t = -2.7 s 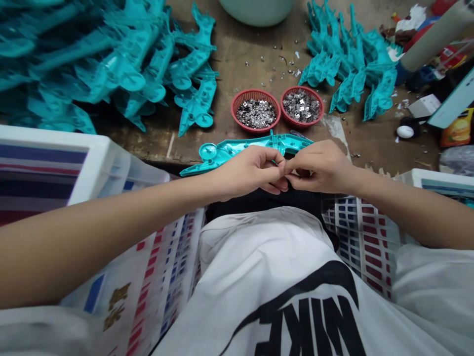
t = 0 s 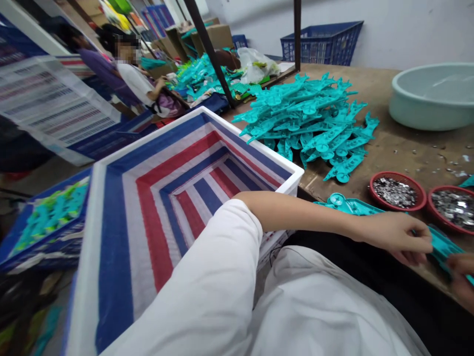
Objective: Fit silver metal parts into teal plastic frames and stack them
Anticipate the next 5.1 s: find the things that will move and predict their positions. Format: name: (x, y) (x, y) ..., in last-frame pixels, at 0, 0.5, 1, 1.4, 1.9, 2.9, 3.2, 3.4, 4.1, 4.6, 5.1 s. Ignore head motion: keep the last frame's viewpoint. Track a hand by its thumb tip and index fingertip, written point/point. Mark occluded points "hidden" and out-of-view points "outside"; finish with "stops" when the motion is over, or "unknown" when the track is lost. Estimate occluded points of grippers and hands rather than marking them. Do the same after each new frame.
teal plastic frame: (396, 223) (396, 223) (396, 223) (396, 223) (393, 220) (396, 222) (395, 222) (396, 222) (391, 219) (391, 221) (380, 217)
left hand: (432, 270)/(421, 250) (404, 223)/(405, 214) (428, 220)/(420, 201) (415, 244)/(424, 241) (357, 235)/(390, 228) (358, 234)/(395, 231) (357, 236)/(395, 231) (358, 234)/(395, 231) (353, 233)/(389, 228) (354, 232)/(387, 229) (358, 222)/(373, 220)

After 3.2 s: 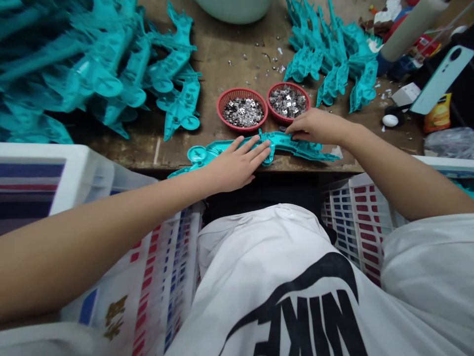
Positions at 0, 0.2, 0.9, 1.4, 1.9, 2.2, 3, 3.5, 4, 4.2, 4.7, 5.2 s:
teal plastic frame: (264, 144) (265, 143) (263, 143) (264, 145) (257, 146) (259, 146) (250, 147) stops
small screwdriver: (283, 129) (283, 129) (283, 129) (283, 129) (287, 131) (296, 133) (310, 105) (309, 104) (305, 112) (304, 112) (304, 112) (303, 124)
left hand: (250, 175)/(270, 151) (249, 174)/(270, 151) (247, 175)/(267, 151) (246, 174)/(266, 153) (243, 163)/(254, 152) (250, 169)/(256, 156) (251, 169)/(270, 159) (251, 169)/(263, 169) (243, 176)/(264, 168) stops
right hand: (289, 137)/(283, 141) (289, 136)/(285, 142) (288, 133)/(280, 137) (293, 135)/(282, 140) (298, 135)/(291, 135) (300, 138)/(298, 134) (295, 123)/(289, 78) (294, 108)/(291, 78) (289, 105)/(282, 89) (288, 115)/(281, 95) (293, 120)/(285, 107) (297, 125)/(288, 120)

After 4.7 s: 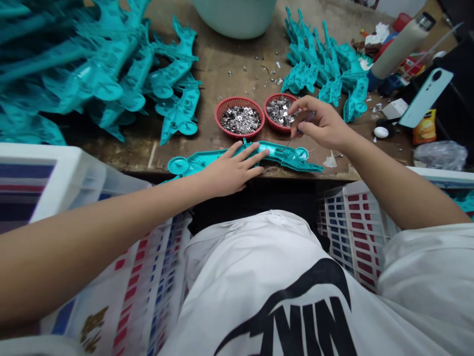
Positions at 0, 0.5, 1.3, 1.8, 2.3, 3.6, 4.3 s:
small screwdriver: (299, 123) (298, 134) (297, 133) (299, 133) (298, 130) (297, 126) (295, 125)
left hand: (240, 183)/(260, 173) (240, 184)/(260, 173) (241, 184)/(261, 173) (246, 177)/(261, 174) stops
right hand: (288, 129)/(281, 117) (292, 134)/(284, 129) (282, 120)/(294, 130) (281, 124)/(296, 138) (279, 132)/(292, 142) (280, 132)/(291, 139) (278, 129)/(287, 136)

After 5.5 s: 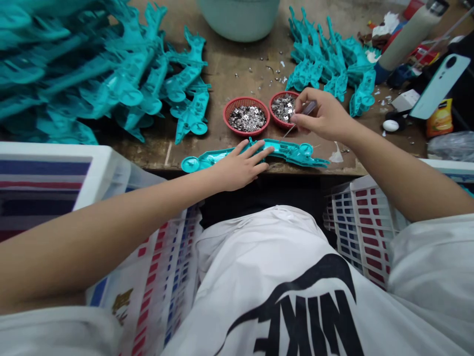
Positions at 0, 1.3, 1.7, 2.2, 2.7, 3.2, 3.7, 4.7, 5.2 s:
small screwdriver: (301, 117) (301, 106) (304, 121) (294, 130) (295, 128) (300, 125) (301, 125) (298, 128) (292, 131)
right hand: (279, 121)/(290, 117) (283, 121)/(294, 118) (283, 139)/(286, 138) (280, 144)/(280, 145) (280, 142)/(280, 141) (284, 134)/(284, 137) (280, 134)/(289, 140) (283, 130)/(286, 134) (281, 132)/(281, 137)

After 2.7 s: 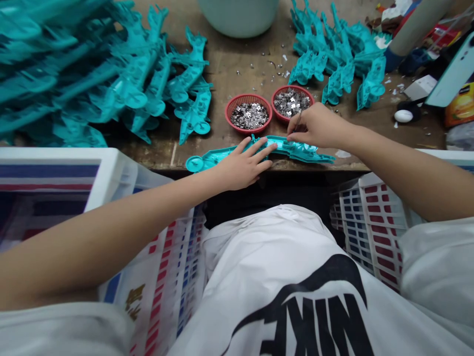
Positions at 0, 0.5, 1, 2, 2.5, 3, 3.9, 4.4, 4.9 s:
right hand: (283, 138)/(284, 137) (286, 130)/(287, 133) (283, 130)/(292, 136) (286, 126)/(289, 130) (283, 128)/(284, 133) (282, 128)/(286, 132) stops

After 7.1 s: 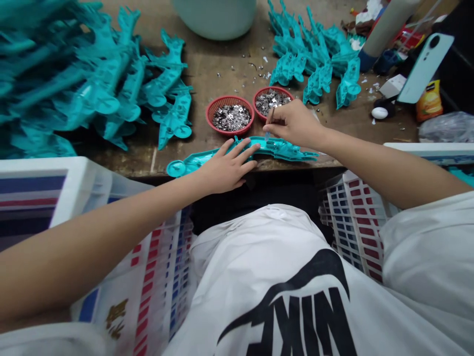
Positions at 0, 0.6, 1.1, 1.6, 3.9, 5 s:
teal plastic frame: (239, 149) (239, 149) (241, 153) (242, 153) (273, 148) (273, 148)
small screwdriver: (270, 124) (273, 120) (302, 140) hidden hidden hidden
teal plastic frame: hidden hidden hidden hidden (300, 36) (250, 141)
left hand: (240, 179)/(256, 168) (240, 180)/(256, 166) (221, 159)/(221, 146) (215, 160)/(207, 155) (262, 140)/(256, 107) (212, 152)/(205, 142)
right hand: (258, 130)/(264, 134) (260, 120)/(268, 126) (300, 134)/(297, 136) (276, 156)/(276, 141) unknown

